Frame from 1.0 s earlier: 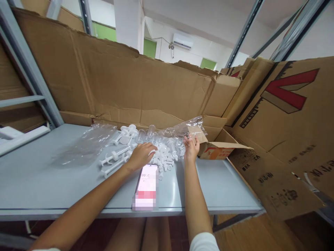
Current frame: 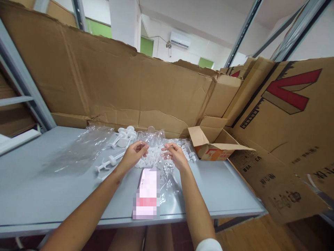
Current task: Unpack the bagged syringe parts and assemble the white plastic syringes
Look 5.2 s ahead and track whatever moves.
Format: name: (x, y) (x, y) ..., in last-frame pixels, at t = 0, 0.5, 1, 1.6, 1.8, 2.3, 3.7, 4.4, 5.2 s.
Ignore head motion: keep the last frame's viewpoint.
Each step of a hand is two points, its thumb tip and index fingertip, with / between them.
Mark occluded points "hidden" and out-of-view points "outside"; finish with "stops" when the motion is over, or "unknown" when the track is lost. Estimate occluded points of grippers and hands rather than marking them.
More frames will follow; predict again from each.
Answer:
empty clear plastic bag: (166, 167) (159, 166) (148, 177) (146, 182) (148, 170) (149, 156) (144, 162) (150, 143) (84, 140)
left hand: (149, 146)/(148, 148) (150, 150)/(148, 153) (147, 146)/(145, 148) (147, 146)/(147, 146) (148, 148)/(146, 151) (142, 143)/(141, 144) (125, 136)/(125, 135) (138, 158)/(136, 162) (74, 144)/(60, 150)
right hand: (167, 146)/(166, 146) (168, 144)/(167, 147) (168, 145)/(168, 148) (168, 144)/(168, 146) (171, 142)/(171, 144) (164, 148)/(165, 150) (156, 161)/(157, 163) (162, 148)/(162, 150) (163, 148)/(160, 148)

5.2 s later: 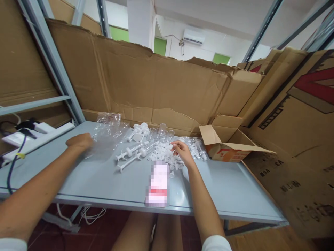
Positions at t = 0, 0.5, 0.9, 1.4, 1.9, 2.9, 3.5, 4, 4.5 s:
white syringe plunger: (128, 161) (128, 161) (134, 155) (140, 147) (184, 120) (194, 133) (186, 135) stops
clear syringe barrel: (149, 149) (149, 149) (149, 149) (159, 142) (173, 140) stops
left hand: (99, 136)/(89, 140) (100, 134)/(96, 137) (139, 152)/(135, 150) (142, 149)/(137, 151) (164, 144)/(169, 138) (162, 143)/(161, 155) (165, 151)/(163, 153) (165, 150)/(163, 151) (166, 150)/(164, 148)
right hand: (174, 144)/(171, 145) (177, 142)/(175, 143) (178, 142)/(176, 143) (169, 148)/(170, 137) (173, 144)/(176, 137) (172, 145)/(175, 140) (172, 145)/(174, 139) (173, 144)/(176, 137) (173, 144)/(176, 140)

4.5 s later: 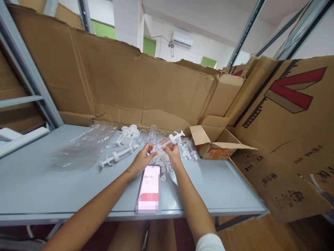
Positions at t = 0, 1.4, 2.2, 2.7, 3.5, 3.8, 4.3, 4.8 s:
white syringe plunger: (177, 137) (157, 137) (138, 133) (148, 135) (153, 138) (150, 134) (132, 132) (125, 137)
clear syringe barrel: (164, 144) (163, 152) (158, 153) (163, 148) (164, 148) (165, 145) stops
left hand: (157, 153)/(155, 150) (155, 141)/(161, 138) (136, 131)/(138, 129) (155, 144)/(149, 132) (147, 135)/(150, 127) (142, 135)/(143, 134) (132, 138)/(136, 138) (160, 150)/(161, 139)
right hand: (164, 146)/(167, 141) (164, 148)/(159, 148) (160, 149)/(155, 152) (167, 143)/(159, 143) (166, 145)/(161, 141) (165, 144)/(164, 138) (162, 146)/(162, 140) (168, 141)/(164, 139)

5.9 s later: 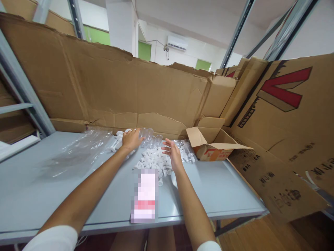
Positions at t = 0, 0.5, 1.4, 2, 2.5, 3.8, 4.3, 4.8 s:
white syringe plunger: (102, 170) (102, 171) (177, 137) (171, 140) (173, 142) (171, 144) (173, 143) (174, 139)
clear syringe barrel: hidden (118, 162) (163, 146) (159, 149) (159, 147) (158, 149) (160, 147) (161, 147)
left hand: (144, 137)/(141, 130) (118, 167)/(116, 160) (156, 152)/(158, 147) (157, 153)/(153, 162) (156, 154)/(153, 150) (156, 155)/(152, 152) (155, 154)/(153, 149) (153, 148)/(152, 162)
right hand: (173, 141)/(166, 140) (170, 142)/(164, 141) (164, 146)/(165, 142) (164, 146)/(163, 147) (165, 145)/(162, 149) (165, 145)/(163, 151) (164, 145)/(163, 149) (164, 147)/(165, 148)

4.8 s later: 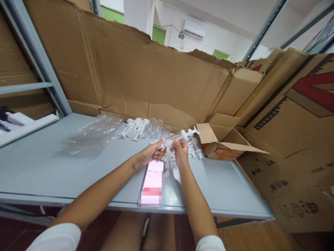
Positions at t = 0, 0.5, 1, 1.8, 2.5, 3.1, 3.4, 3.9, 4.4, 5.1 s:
white syringe plunger: (190, 133) (186, 137) (189, 132) (191, 136) (167, 129) (156, 132) (145, 128) (163, 131) (154, 136) (147, 136)
clear syringe barrel: (175, 139) (172, 141) (175, 139) (176, 140) (171, 144) (162, 150) (162, 153) (173, 142) (169, 144) (168, 143)
left hand: (164, 140)/(162, 153) (166, 147)/(163, 143) (163, 139)/(165, 153) (165, 142)/(162, 151) (161, 137)/(168, 135) (160, 136)/(164, 138) (144, 124)/(152, 127) (163, 143)/(162, 134) (161, 143)/(159, 130) (141, 135)/(145, 135)
right hand: (175, 140)/(175, 141) (176, 138)/(175, 142) (178, 138)/(175, 139) (178, 138)/(177, 139) (174, 138)/(165, 143) (163, 142)/(160, 149) (163, 145)/(159, 153) (179, 137)/(166, 140) (174, 138)/(166, 140) (167, 142)/(165, 138)

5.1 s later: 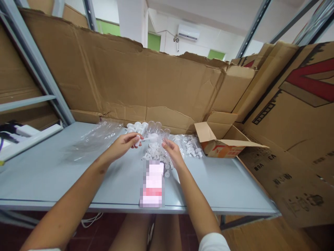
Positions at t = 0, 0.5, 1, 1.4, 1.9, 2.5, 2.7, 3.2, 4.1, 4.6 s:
white syringe plunger: (146, 139) (120, 132) stops
clear syringe barrel: (166, 144) (167, 142) (168, 141) (166, 138) (151, 122) (165, 126) (166, 128) (166, 129) (166, 129) hidden
clear bag of white syringe parts: (190, 146) (190, 146) (190, 146) (190, 146) (190, 146) (190, 146) (191, 142) (188, 144) (188, 144) (175, 130)
left hand: (138, 137)/(143, 138) (122, 134)/(125, 134) unknown
right hand: (164, 143)/(163, 139) (165, 143)/(164, 142) (167, 140)/(165, 139) (171, 138)/(163, 136) (177, 139)/(177, 135) (184, 139)/(183, 138) (184, 143)/(186, 142) (192, 145)/(196, 149) (191, 136)/(182, 142) (186, 137)/(189, 131)

